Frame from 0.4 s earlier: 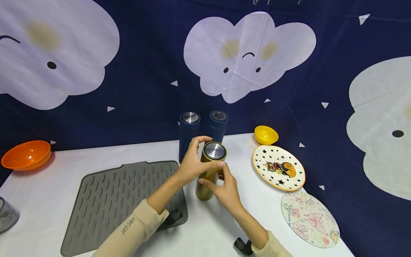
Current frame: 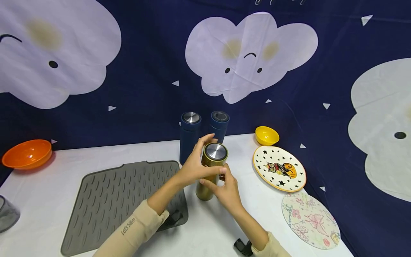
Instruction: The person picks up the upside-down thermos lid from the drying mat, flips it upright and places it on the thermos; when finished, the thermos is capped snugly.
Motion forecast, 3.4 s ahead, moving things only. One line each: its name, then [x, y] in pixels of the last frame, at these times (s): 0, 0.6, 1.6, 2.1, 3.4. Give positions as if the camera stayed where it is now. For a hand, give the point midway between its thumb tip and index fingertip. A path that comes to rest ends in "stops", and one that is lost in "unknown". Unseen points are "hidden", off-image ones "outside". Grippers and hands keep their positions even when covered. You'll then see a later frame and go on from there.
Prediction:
gold thermos lid with steel top: [215, 154] [215, 154] [215, 155] [214, 157] [240, 135]
gold thermos body: [207, 183] [208, 184] [207, 184] [207, 184] [229, 159]
left hand: [219, 149] [217, 149] [218, 154] [220, 160] [173, 192]
right hand: [208, 173] [209, 173] [208, 174] [207, 174] [231, 151]

